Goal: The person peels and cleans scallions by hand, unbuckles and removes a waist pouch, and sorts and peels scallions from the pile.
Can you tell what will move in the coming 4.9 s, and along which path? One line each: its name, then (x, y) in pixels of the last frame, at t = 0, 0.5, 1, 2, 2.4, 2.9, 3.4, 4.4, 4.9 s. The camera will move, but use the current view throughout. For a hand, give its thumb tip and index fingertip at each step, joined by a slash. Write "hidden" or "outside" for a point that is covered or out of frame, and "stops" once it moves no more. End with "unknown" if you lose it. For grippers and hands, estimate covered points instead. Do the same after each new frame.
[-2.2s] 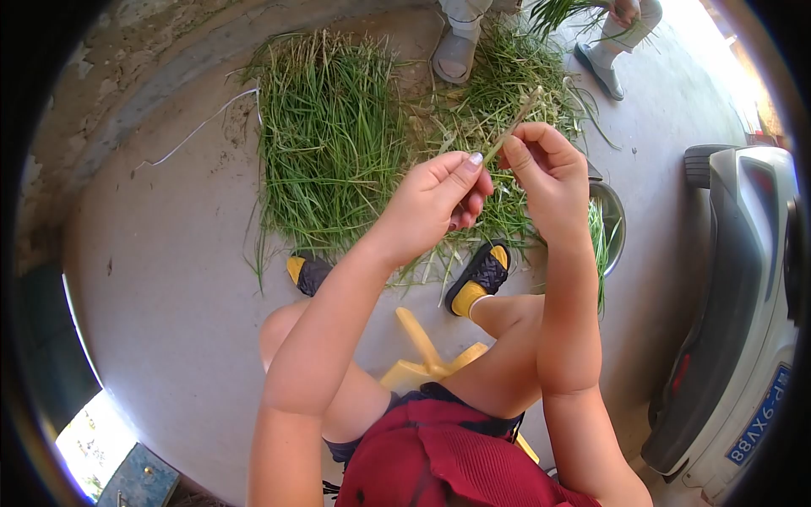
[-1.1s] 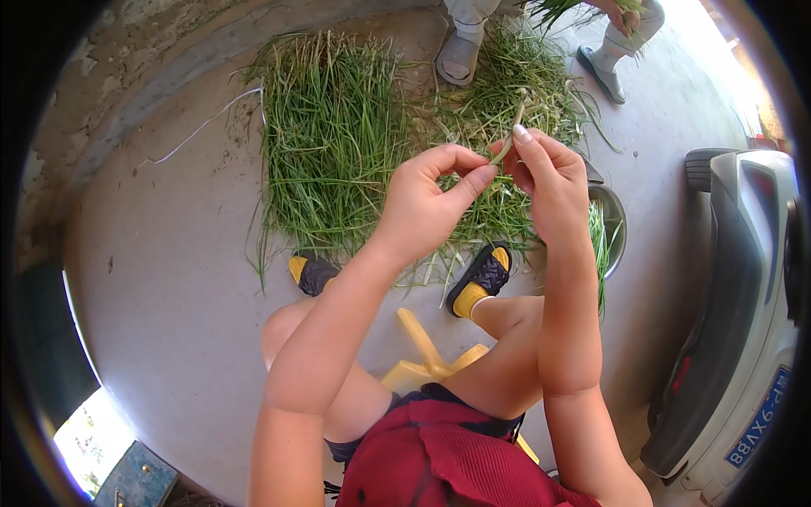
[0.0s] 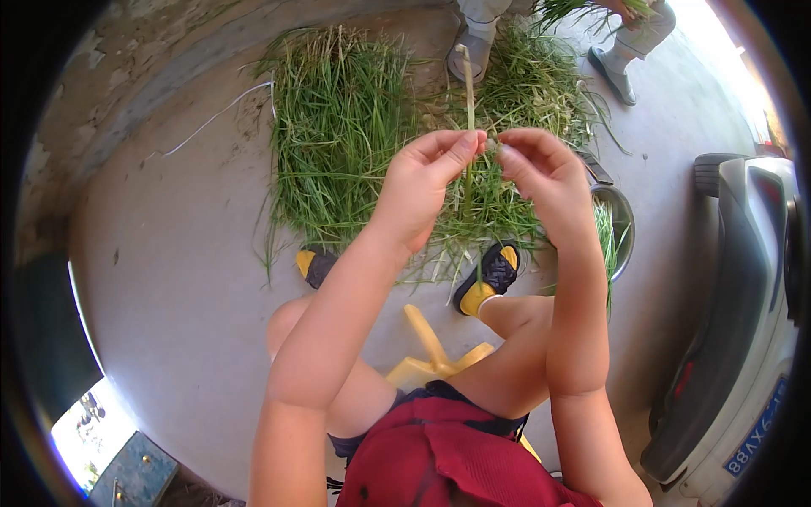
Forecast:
green scallion with pale stem: (470, 158) (475, 159) (485, 155) (489, 169) (489, 184) (493, 189) (494, 188) (496, 161) (503, 155)
left hand: (470, 137)/(482, 134) (456, 129)/(472, 121) (480, 166)/(488, 134) (492, 174)/(490, 138) (493, 172)/(493, 136) (498, 177)/(500, 138) (493, 175)/(482, 121) (503, 172)/(500, 164) (503, 165)/(502, 162)
right hand: (505, 148)/(502, 144) (471, 170)/(475, 164) (494, 161)/(495, 150) (515, 148)/(517, 140) (535, 143)/(535, 139) (509, 152)/(502, 148) (503, 161)/(500, 152) (505, 143)/(512, 150) (537, 125)/(527, 132)

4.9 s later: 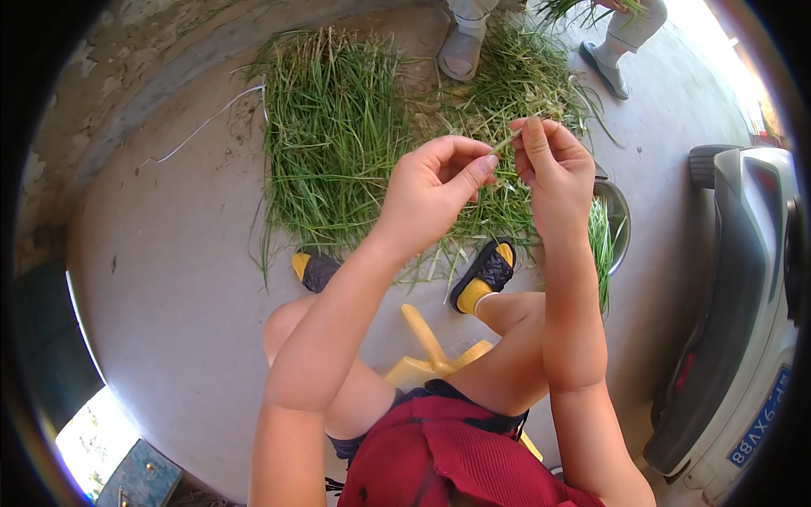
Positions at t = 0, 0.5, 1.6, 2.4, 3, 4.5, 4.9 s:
green scallion with pale stem: (492, 152) (483, 149) (477, 147) (476, 146) (475, 145) (476, 152) (480, 150)
left hand: (492, 162)/(492, 159) (482, 149)/(491, 164) (474, 151)/(482, 156) (472, 147)/(482, 158) (471, 148)/(475, 158) (472, 145)/(487, 172) (476, 149)/(487, 171)
right hand: (525, 121)/(516, 128) (497, 136)/(494, 139) (490, 151)/(492, 142) (492, 145)/(492, 141) (488, 146)/(490, 141) (508, 133)/(504, 125) (483, 142)/(485, 146)

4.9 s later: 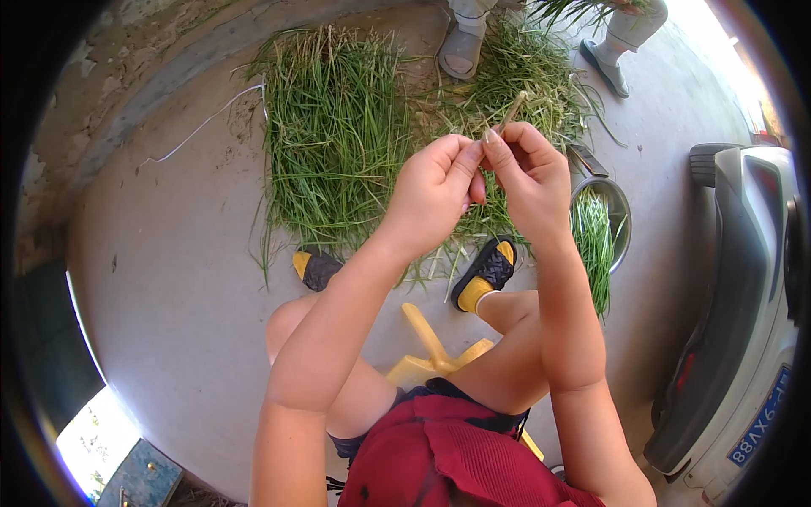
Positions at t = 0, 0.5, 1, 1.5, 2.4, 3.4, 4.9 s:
green scallion with pale stem: (482, 147) (490, 155) (483, 149) (483, 148) (478, 149) (416, 160) (476, 156)
left hand: (477, 146)/(489, 168) (487, 156)/(493, 176) (477, 153)/(487, 164) (477, 155)/(488, 161) (474, 161)/(469, 158) (449, 147)/(448, 139) (462, 162)/(455, 159)
right hand: (484, 140)/(486, 143) (506, 119)/(503, 138) (495, 142)/(491, 139) (497, 145)/(493, 141) (517, 127)/(519, 120) (481, 141)/(471, 140) (510, 160)/(510, 154)

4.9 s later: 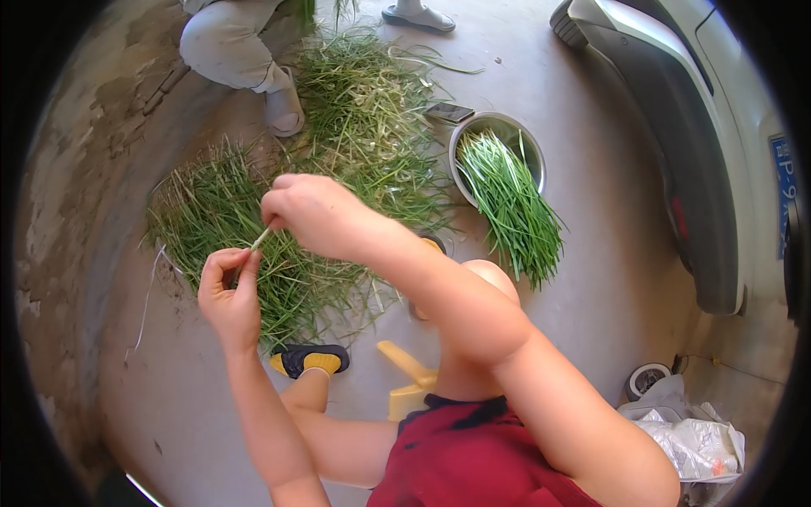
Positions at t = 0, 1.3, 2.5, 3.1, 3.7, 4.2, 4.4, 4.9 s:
green scallion with pale stem: (255, 246) (237, 245) (240, 241) (238, 235) (243, 238) (246, 240) (238, 244) (251, 245)
left hand: (254, 255)/(245, 259) (240, 257)/(235, 251) (233, 250)/(252, 246) (234, 246)/(244, 237) (238, 245)/(253, 241) (236, 245)/(253, 246) (230, 247)/(248, 248) (239, 250)/(252, 243)
right hand: (280, 226)/(277, 221) (247, 225)/(264, 228) (251, 235)/(253, 227) (259, 218)/(257, 199) (252, 235)/(252, 227) (254, 232)/(257, 227) (238, 230)/(245, 226) (249, 223)/(254, 223)

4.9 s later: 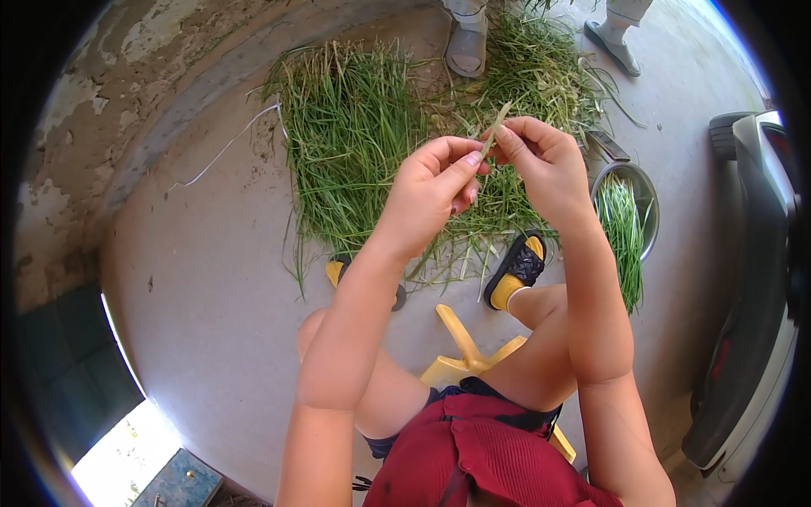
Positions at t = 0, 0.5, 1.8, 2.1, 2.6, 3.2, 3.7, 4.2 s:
left hand: (474, 150)/(486, 152) (472, 149)/(468, 140) (474, 153)/(471, 141) (476, 155)/(474, 143) (476, 154)/(481, 142) unknown
right hand: (496, 133)/(491, 135) (487, 148)/(485, 141) (501, 139)/(502, 130) (505, 135)/(504, 131) (517, 124)/(517, 118) (529, 107)/(537, 109) (495, 149)/(504, 136) (496, 148)/(499, 142)

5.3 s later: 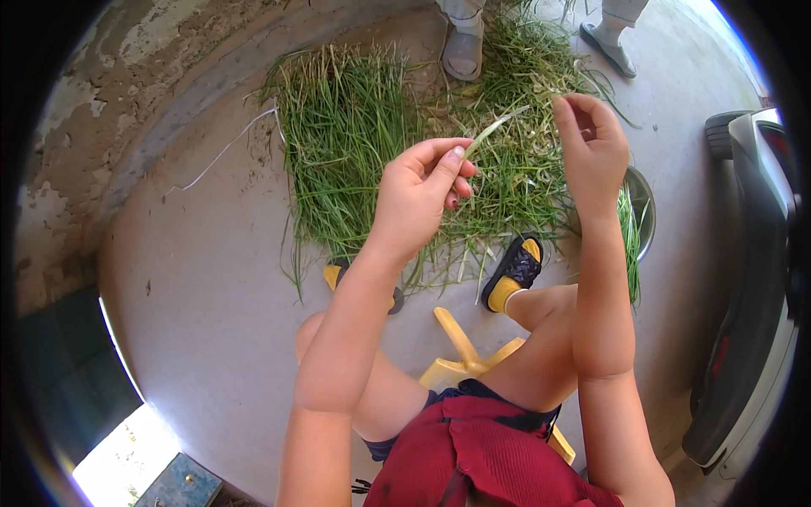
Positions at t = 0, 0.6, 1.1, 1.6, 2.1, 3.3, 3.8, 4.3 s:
green scallion with pale stem: (465, 153) (474, 163) (474, 162) (453, 141) (383, 163) (458, 174) (634, 234) hidden
left hand: (459, 152)/(471, 144) (470, 162)/(479, 154) (472, 167)/(472, 155) (450, 146)/(444, 135) (323, 113)/(331, 99) (425, 131)/(433, 120) (395, 136)/(377, 125) (394, 249)/(381, 219)
right hand: (557, 106)/(564, 101) (515, 129)/(522, 134) (496, 150)/(497, 132) (573, 98)/(570, 104) (443, 183)/(420, 198) (463, 190)/(467, 205) (625, 229)/(639, 220) (408, 148)/(413, 140)

